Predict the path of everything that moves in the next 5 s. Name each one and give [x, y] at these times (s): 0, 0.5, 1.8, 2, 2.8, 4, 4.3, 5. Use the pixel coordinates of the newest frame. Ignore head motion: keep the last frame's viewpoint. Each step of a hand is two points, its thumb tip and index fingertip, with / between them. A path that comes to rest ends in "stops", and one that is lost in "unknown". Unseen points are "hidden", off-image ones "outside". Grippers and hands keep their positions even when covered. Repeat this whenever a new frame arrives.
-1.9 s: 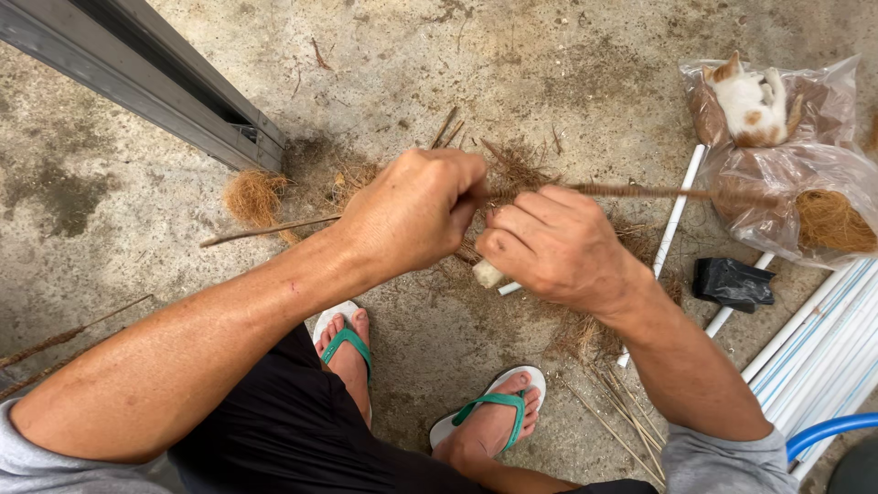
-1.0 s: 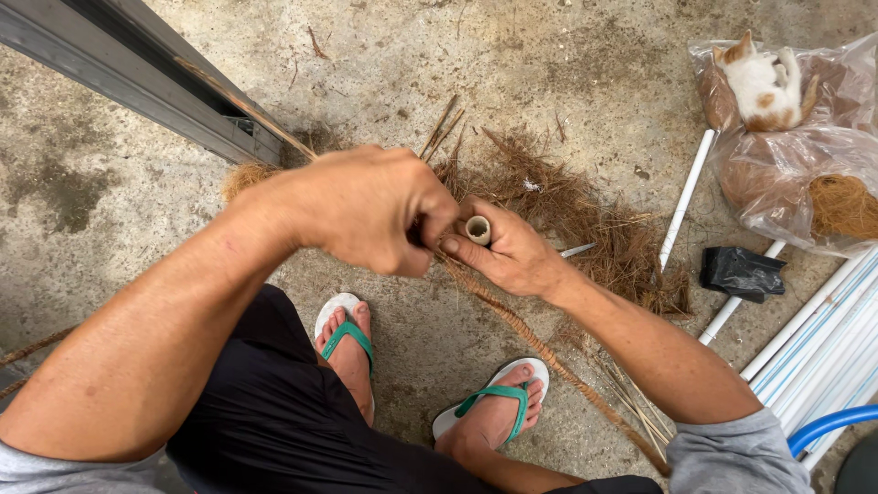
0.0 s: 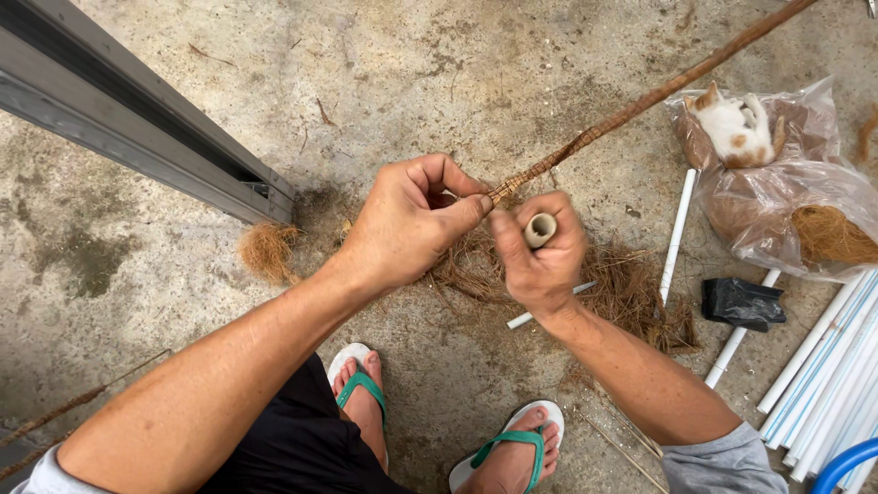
stick wrapped in brown coconut fiber: [556, 159] [573, 178] [584, 189] [582, 189] [578, 191] [539, 170] [532, 159] [540, 174]
cream tube spool of thread: [539, 231] [561, 225] [562, 233] [561, 231] [564, 232] [489, 282] [474, 293] [462, 309]
left hand: [487, 202]/[479, 202] [478, 205]/[485, 213] [485, 228]/[496, 216] [486, 227]/[488, 222] [488, 226]/[486, 225] [469, 202]/[463, 202] [457, 191]/[456, 192] [462, 202]/[465, 195]
right hand: [500, 215]/[519, 221] [518, 221]/[507, 214] [518, 223]/[524, 246] [517, 225]/[522, 243] [521, 221]/[512, 214] [452, 285]/[487, 272] [453, 270]/[478, 273] [468, 284]/[475, 286]

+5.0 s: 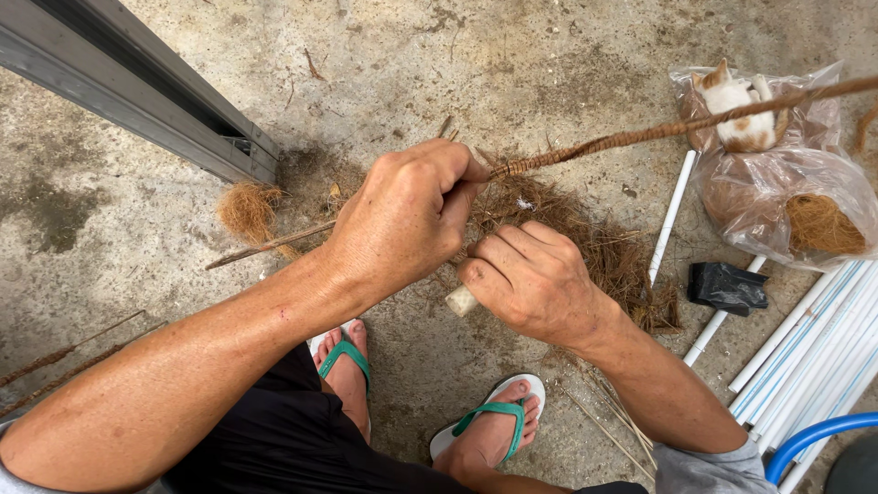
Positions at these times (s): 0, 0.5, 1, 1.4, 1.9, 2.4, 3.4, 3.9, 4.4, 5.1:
stick wrapped in brown coconut fiber: [562, 155] [495, 242] [542, 290] [489, 294] [532, 129] [545, 148] [502, 293] [544, 213] [572, 124] outside
cream tube spool of thread: [465, 299] [533, 305] [534, 219] [491, 233] [515, 178] [503, 236] [512, 226] [496, 199] [555, 201] [551, 77]
left hand: [471, 182]/[476, 175] [471, 240]/[475, 242] [469, 271]/[487, 262] [441, 248]/[452, 257] [457, 161]/[474, 148] [466, 168]/[465, 166] [444, 255]/[449, 255] [448, 203]/[443, 196] [494, 170]/[491, 158] [454, 52]/[423, 10]
right hand: [473, 272]/[481, 275] [487, 264]/[525, 266] [501, 232]/[529, 227] [466, 249]/[472, 257] [489, 175]/[495, 193] [466, 227]/[491, 238] [477, 247]/[495, 244] [480, 209]/[472, 209] [511, 188]/[534, 195] [485, 38]/[483, 9]

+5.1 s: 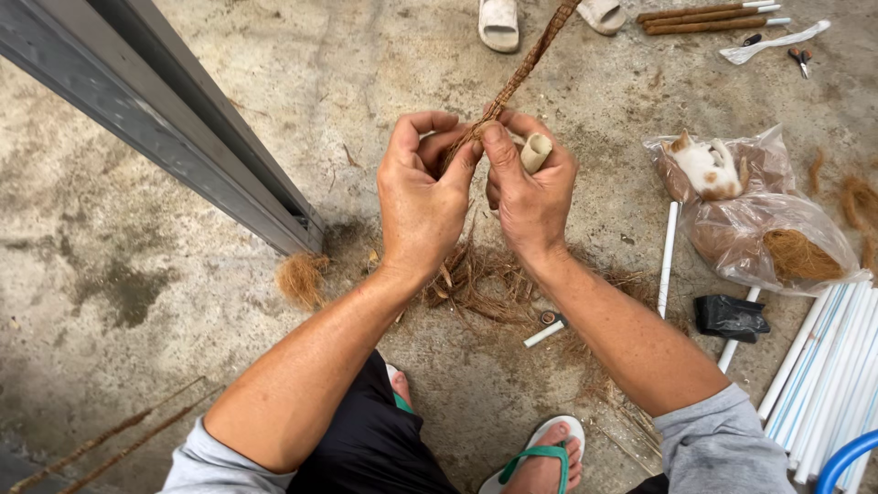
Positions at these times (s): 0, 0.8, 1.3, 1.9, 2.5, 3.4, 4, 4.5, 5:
stick wrapped in brown coconut fiber: [510, 88] [613, 150] [697, 184] [711, 218] [692, 207] [659, 202] [647, 187] [640, 204] [700, 283]
cream tube spool of thread: [534, 154] [658, 222] [721, 273] [723, 290] [705, 273] [612, 283] [566, 291] [554, 296] [573, 324]
left hand: [473, 143]/[453, 122] [556, 215]/[571, 236] [603, 254]/[634, 289] [608, 236]/[645, 270] [611, 263]/[620, 287] [597, 236]/[598, 224] [585, 218]/[597, 170] [584, 222]/[578, 210] [578, 264]/[567, 262]
right hand: [492, 135]/[487, 120] [598, 219]/[583, 208] [654, 261]/[641, 252] [657, 272]/[646, 274] [646, 257]/[631, 244] [567, 293]/[603, 279] [558, 302]/[577, 277] [562, 309]/[575, 282] [576, 283]/[587, 288]

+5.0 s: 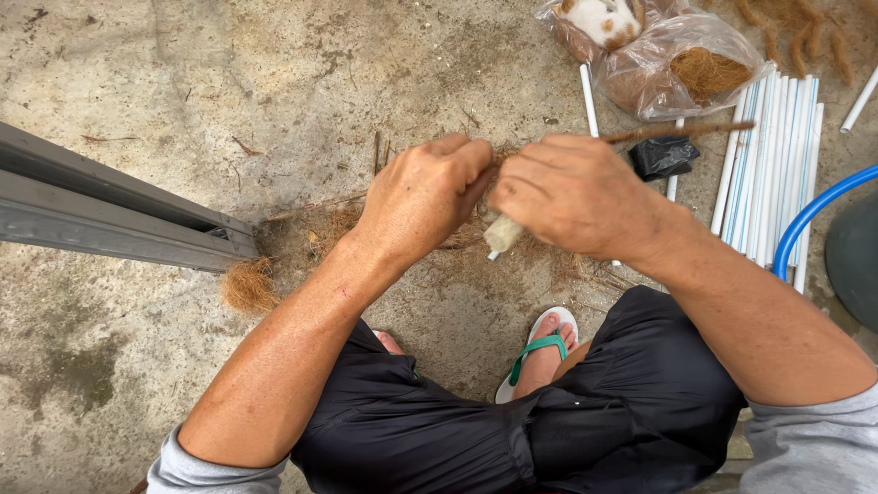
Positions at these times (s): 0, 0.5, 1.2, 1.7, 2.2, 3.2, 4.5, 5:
stick wrapped in brown coconut fiber: [606, 139] [520, 180] [508, 162] [468, 132] [427, 36] [445, 44] [489, 162] [532, 193]
cream tube spool of thread: [503, 233] [549, 145] [541, 102] [482, 116] [498, 98] [469, 162] [541, 128] [542, 119]
left hand: [488, 171]/[477, 174] [497, 191]/[490, 188] [432, 113]/[465, 125] [405, 90]/[424, 83] [413, 91]/[416, 72] [427, 94]/[426, 70] [476, 169]/[463, 169] [479, 183]/[499, 174]
right hand: [491, 191]/[503, 192] [517, 165]/[544, 157] [507, 116]/[521, 127] [466, 104]/[461, 107] [469, 105]/[478, 106] [449, 171]/[461, 160] [499, 150]/[527, 148] [496, 147]/[532, 141]

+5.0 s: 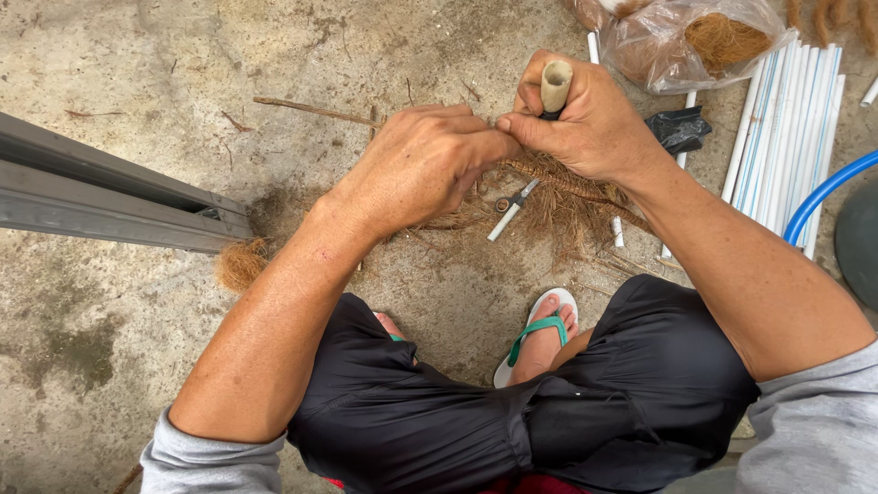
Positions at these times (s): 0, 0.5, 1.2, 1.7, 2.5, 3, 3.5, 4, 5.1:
stick wrapped in brown coconut fiber: [542, 172] [518, 131] [472, 32] [431, 10] [453, 17] [504, 51] [486, 126] [525, 147] [500, 124]
cream tube spool of thread: [554, 89] [547, 69] [506, 82] [512, 65] [477, 132] [466, 183] [503, 141] [533, 83] [507, 90]
left hand: [485, 161]/[506, 151] [432, 84]/[474, 93] [424, 81]/[432, 71] [425, 62]/[428, 44] [435, 56]/[427, 56] [442, 82]/[442, 96] [467, 131]/[461, 132] [466, 134]/[503, 111] [404, 70]/[426, 63]
right hand: [503, 121]/[543, 114] [502, 84]/[536, 97] [480, 84]/[489, 84] [482, 76]/[497, 81] [453, 147]/[475, 146] [463, 180]/[474, 164] [485, 133]/[504, 115] [495, 99]/[529, 93] [484, 84]/[490, 92]

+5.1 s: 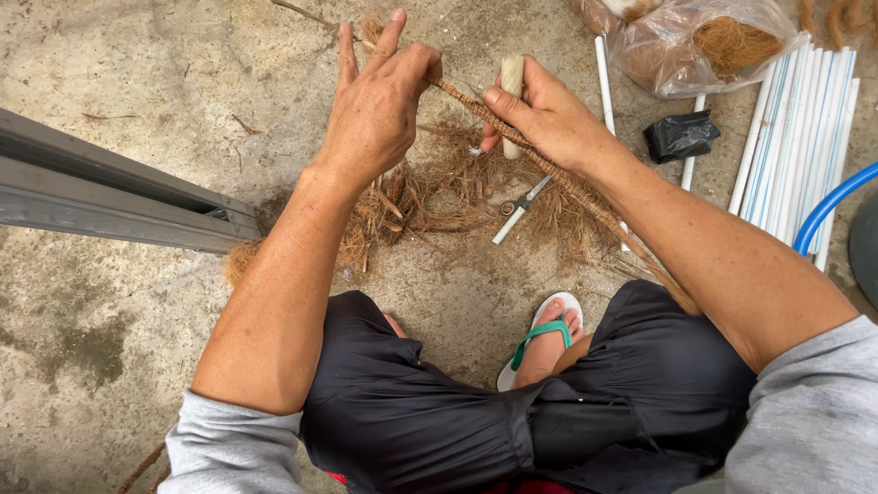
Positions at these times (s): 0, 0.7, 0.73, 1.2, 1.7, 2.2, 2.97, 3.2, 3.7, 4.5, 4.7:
stick wrapped in brown coconut fiber: [505, 129] [423, 15] [419, 15] [446, 22] [473, 16] [485, 22] [536, 19] [550, 29] [582, 21] stops
cream tube spool of thread: [512, 96] [524, 71] [525, 71] [516, 106] [482, 171] [542, 168] [555, 84] [562, 82] [581, 77] [597, 88] [595, 88]
left hand: [411, 77]/[432, 70] [423, 60]/[426, 50] [423, 61]/[426, 53] [432, 77]/[430, 69] [440, 73]/[432, 73] [459, 81]/[455, 81] [469, 85]/[457, 90] [473, 89]/[459, 100] [490, 101]/[487, 65] [517, 117]/[520, 121] [517, 118]/[506, 117]
right hand: [489, 90]/[495, 98] [491, 83]/[503, 84] [491, 84]/[505, 84] [474, 117]/[500, 128] [454, 167]/[490, 170] [488, 148]/[524, 163] [500, 91]/[491, 79] [500, 72]/[496, 96] [516, 71]/[518, 95] [527, 97]/[522, 99] [526, 98]/[525, 96]

